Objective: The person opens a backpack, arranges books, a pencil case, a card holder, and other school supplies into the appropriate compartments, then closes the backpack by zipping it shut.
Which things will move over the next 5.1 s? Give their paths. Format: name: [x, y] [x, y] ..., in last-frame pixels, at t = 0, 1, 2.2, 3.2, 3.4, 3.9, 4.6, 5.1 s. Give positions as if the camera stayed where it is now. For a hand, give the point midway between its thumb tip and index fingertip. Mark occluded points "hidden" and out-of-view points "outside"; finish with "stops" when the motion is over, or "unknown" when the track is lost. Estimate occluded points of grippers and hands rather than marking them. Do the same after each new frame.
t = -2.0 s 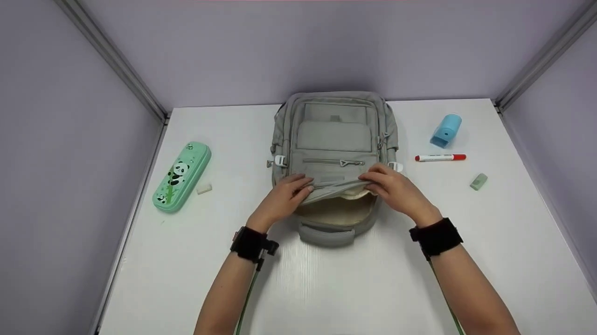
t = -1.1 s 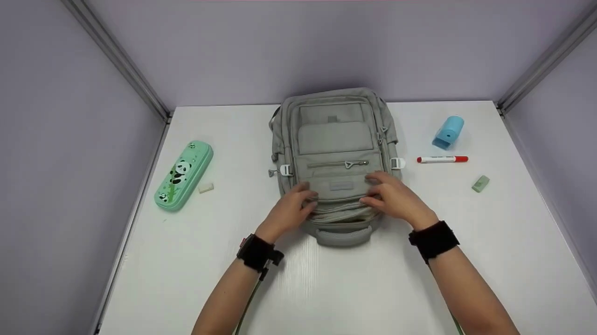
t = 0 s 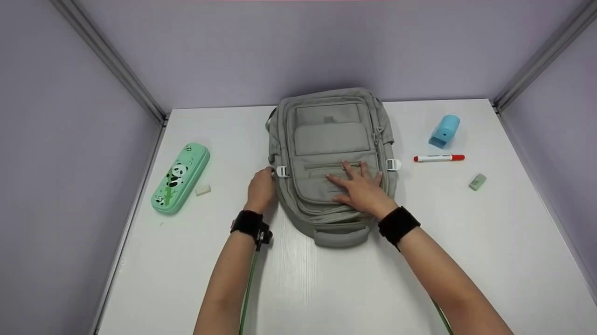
left hand: [271, 173] [275, 183] [284, 207] [300, 219] [303, 220] [310, 216] [307, 218] [301, 223]
right hand: [328, 187] [329, 186] [326, 178] [310, 220] [308, 225] [313, 221] [343, 221] [373, 211]

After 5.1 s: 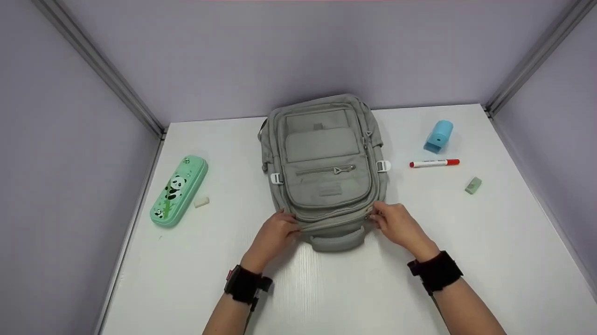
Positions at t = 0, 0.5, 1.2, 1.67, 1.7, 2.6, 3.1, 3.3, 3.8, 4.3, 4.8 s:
left hand: [299, 232] [311, 231] [330, 237] [329, 240] stops
right hand: [370, 218] [371, 226] [374, 221] [376, 218] [377, 219] [386, 209] [391, 196] [395, 186] [393, 172] [390, 162] [387, 157]

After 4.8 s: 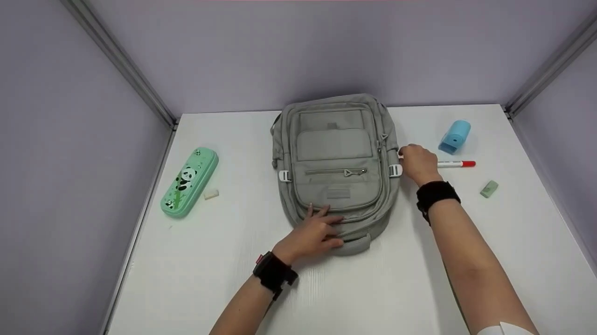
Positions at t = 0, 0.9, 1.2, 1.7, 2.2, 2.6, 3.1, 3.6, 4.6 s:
left hand: [338, 242] [334, 219] [334, 219] unknown
right hand: [401, 157] [382, 147] [383, 151] [385, 158] [389, 176] [390, 192] [385, 207] [375, 221] [354, 224]

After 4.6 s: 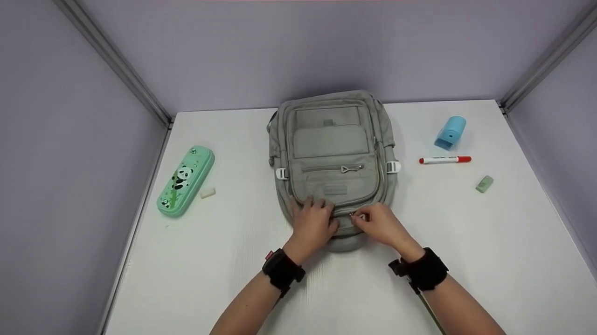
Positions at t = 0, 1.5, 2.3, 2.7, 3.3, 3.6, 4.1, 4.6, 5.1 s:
left hand: [334, 213] [335, 217] [305, 215] [295, 213] [299, 218] [300, 215] [286, 200] [276, 182] [274, 168]
right hand: [351, 220] [355, 208] [357, 199] [358, 200] [331, 213] [334, 205] [342, 198] stops

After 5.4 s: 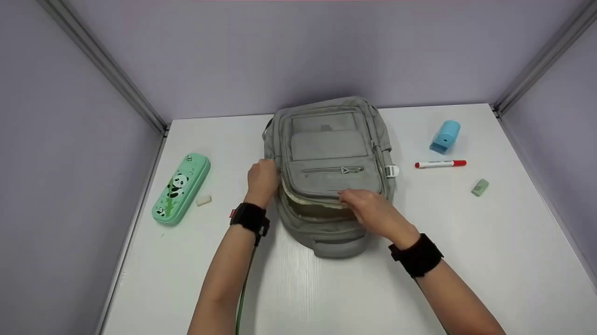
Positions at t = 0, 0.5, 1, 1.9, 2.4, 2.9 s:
gray backpack: [328, 174] [328, 174] [328, 174] [328, 174] [323, 183] [322, 186]
left hand: [271, 172] [269, 159] [265, 161] [316, 184] [293, 165] [287, 148]
right hand: [340, 203] [345, 200] [343, 195] [336, 182] [343, 175] [344, 155]

